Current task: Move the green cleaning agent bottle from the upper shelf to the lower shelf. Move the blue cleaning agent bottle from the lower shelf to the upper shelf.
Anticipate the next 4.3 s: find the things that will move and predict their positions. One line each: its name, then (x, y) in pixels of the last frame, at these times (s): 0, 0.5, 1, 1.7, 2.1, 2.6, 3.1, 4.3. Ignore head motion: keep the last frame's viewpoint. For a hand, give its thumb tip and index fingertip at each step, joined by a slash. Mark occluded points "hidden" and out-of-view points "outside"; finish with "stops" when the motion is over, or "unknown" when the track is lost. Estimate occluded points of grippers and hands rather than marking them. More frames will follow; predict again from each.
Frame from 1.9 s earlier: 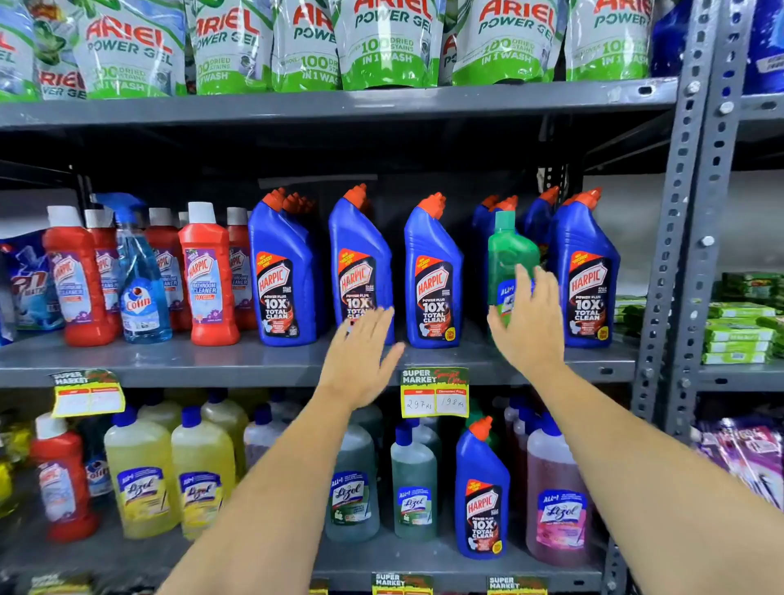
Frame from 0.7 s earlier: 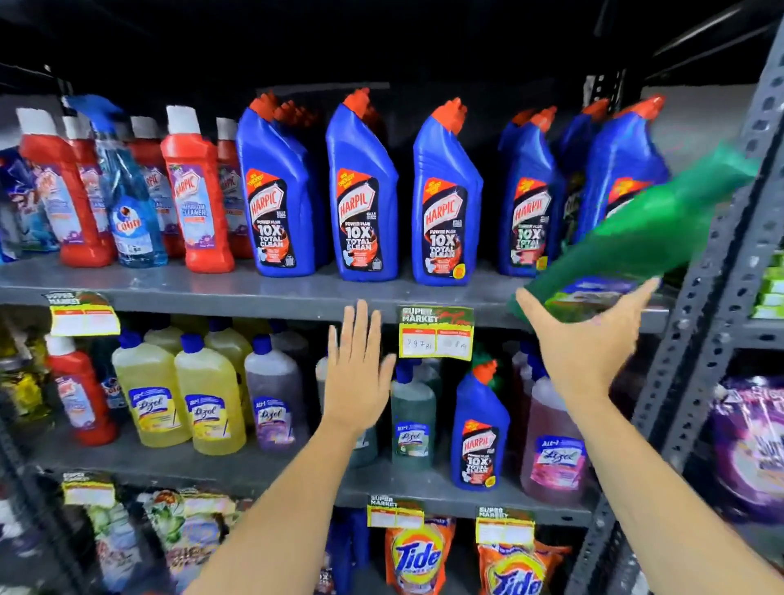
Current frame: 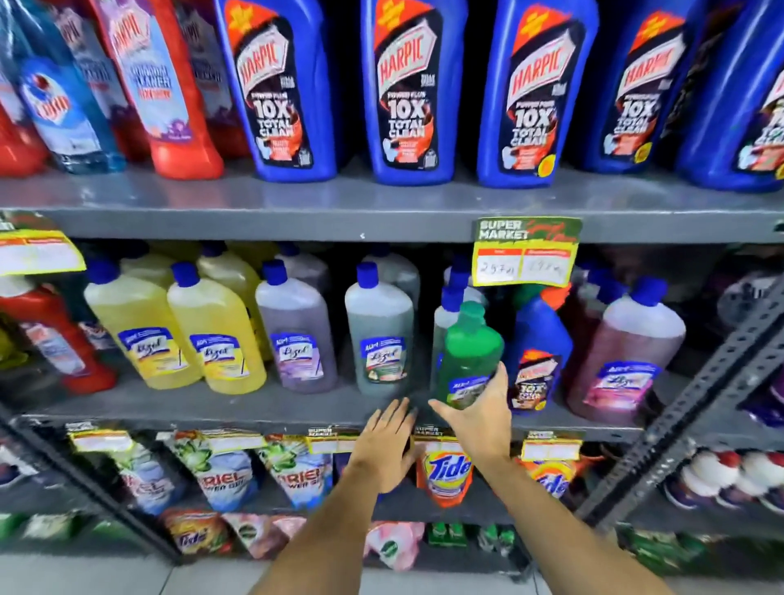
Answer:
green Lizol cleaner bottle: (469, 358) (456, 362) (462, 373) stops
blue Harpic toilet cleaner bottle: (539, 353) (539, 353) (534, 350) (762, 241) (773, 7) (679, 61) (666, 57) (661, 83)
left hand: (421, 441)/(411, 402) (417, 446)/(409, 405) (419, 446)/(409, 406) (494, 214)/(491, 150) (483, 212)/(480, 198) (480, 211)/(478, 197) (480, 211)/(476, 199) (485, 211)/(480, 173)
right hand: (428, 402)/(493, 360) (421, 405)/(478, 365) (492, 376)/(560, 362) (597, 324)/(694, 285) (662, 86)/(763, 66) (598, 152)/(739, 87) (582, 154)/(701, 108) (660, 135)/(739, 98)

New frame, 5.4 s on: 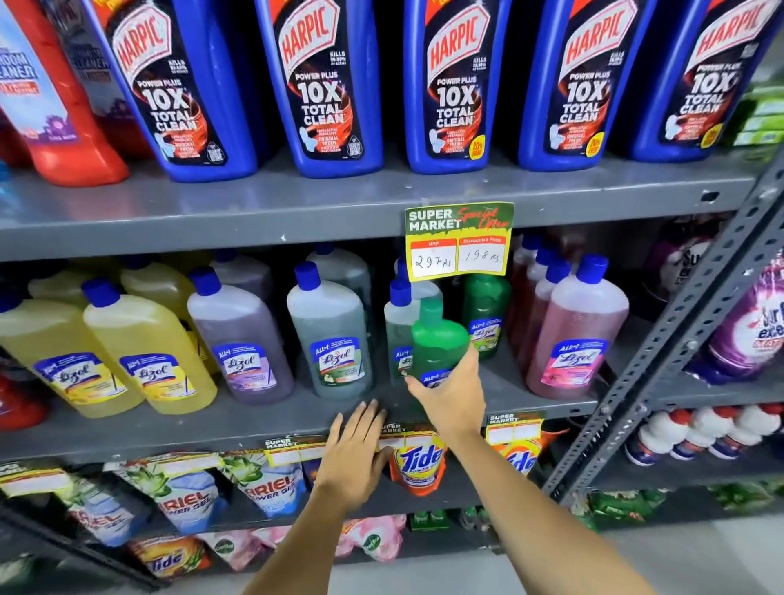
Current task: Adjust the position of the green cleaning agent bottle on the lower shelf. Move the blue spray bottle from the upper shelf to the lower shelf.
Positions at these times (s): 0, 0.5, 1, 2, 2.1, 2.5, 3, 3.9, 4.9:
green Lizol cleaner bottle: (439, 350) (499, 343) (498, 339) (454, 399) hidden hidden hidden hidden hidden
left hand: (388, 442)/(381, 406) (393, 442)/(382, 406) (398, 448)/(382, 407) (21, 415)/outside outside outside outside outside outside/(5, 445)
right hand: (405, 379)/(455, 347) (462, 365)/(517, 341) (462, 364)/(512, 339) (47, 242)/(12, 133) outside outside outside outside (27, 418)/(51, 380)

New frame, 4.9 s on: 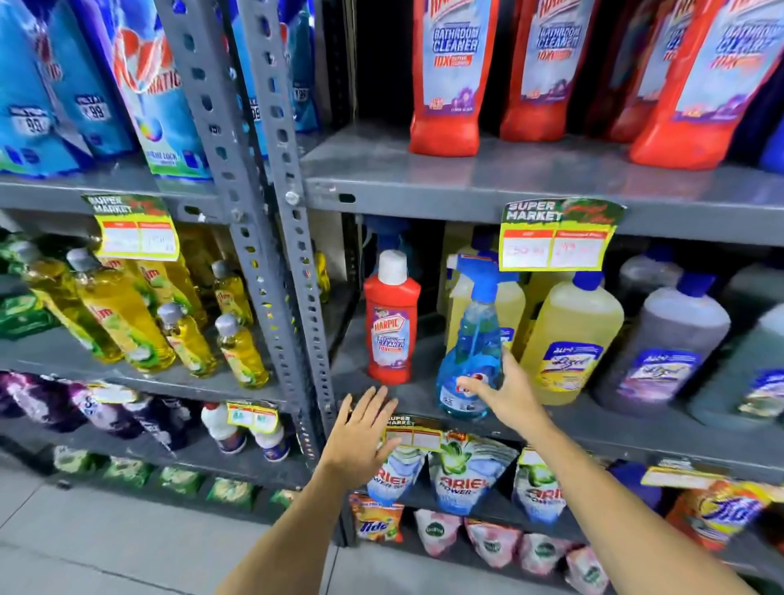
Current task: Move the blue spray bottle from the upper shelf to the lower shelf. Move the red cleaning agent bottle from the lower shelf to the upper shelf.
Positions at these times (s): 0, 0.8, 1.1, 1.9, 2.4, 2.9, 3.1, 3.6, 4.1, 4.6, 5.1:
red Harpic bathroom cleaner bottle: (391, 321) (391, 321) (391, 321) (388, 327) outside (617, 12) (616, 5) (590, 15) (581, 15) (580, 13) (588, 3)
left hand: (398, 434)/(391, 397) (397, 435)/(391, 399) (394, 435)/(390, 396) (397, 439)/(389, 397) (433, 308)/(433, 286) (466, 190)/(438, 181) (467, 186)/(442, 169) (465, 186)/(438, 176) (466, 187)/(439, 178) (466, 185)/(441, 171) (417, 277)/(410, 221)
right hand: (458, 382)/(475, 349) (466, 403)/(488, 375) (446, 359)/(452, 339) (370, 344)/(395, 320) (613, 51)/outside (586, 33)/(612, 2) (580, 50)/(609, 12) (542, 151)/(585, 89) (548, 145)/(575, 77) (547, 140)/(568, 86) (709, 145)/(716, 131)

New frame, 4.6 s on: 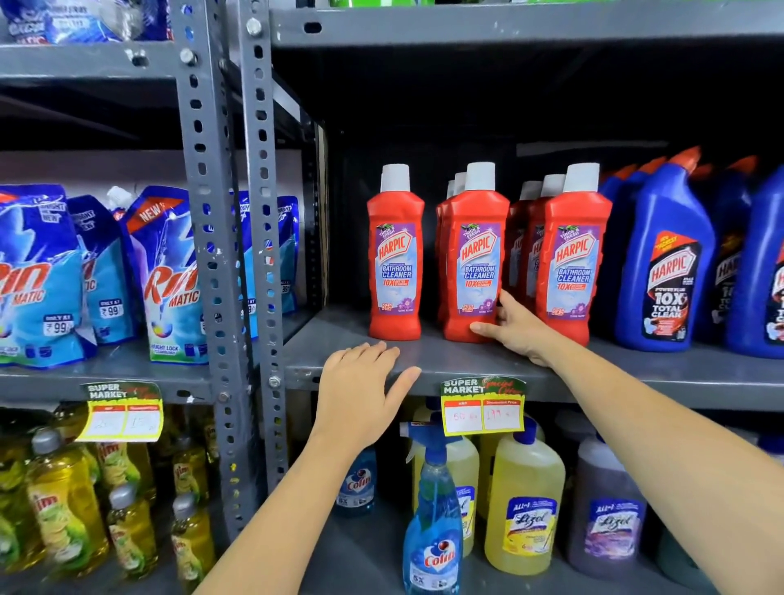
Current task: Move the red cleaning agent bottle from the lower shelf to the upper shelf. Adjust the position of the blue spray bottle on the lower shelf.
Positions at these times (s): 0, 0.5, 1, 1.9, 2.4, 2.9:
blue Colin spray bottle: (434, 518) (434, 518) (435, 520) (357, 491) (351, 490) (347, 487)
left hand: (412, 370)/(394, 355) (379, 446)/(371, 397) outside/(371, 578) outside/(355, 585) outside outside
right hand: (470, 329)/(478, 293) (558, 349)/(559, 341) (423, 563)/(447, 517) (354, 531)/(377, 503) (346, 532)/(369, 498) (341, 530)/(366, 496)

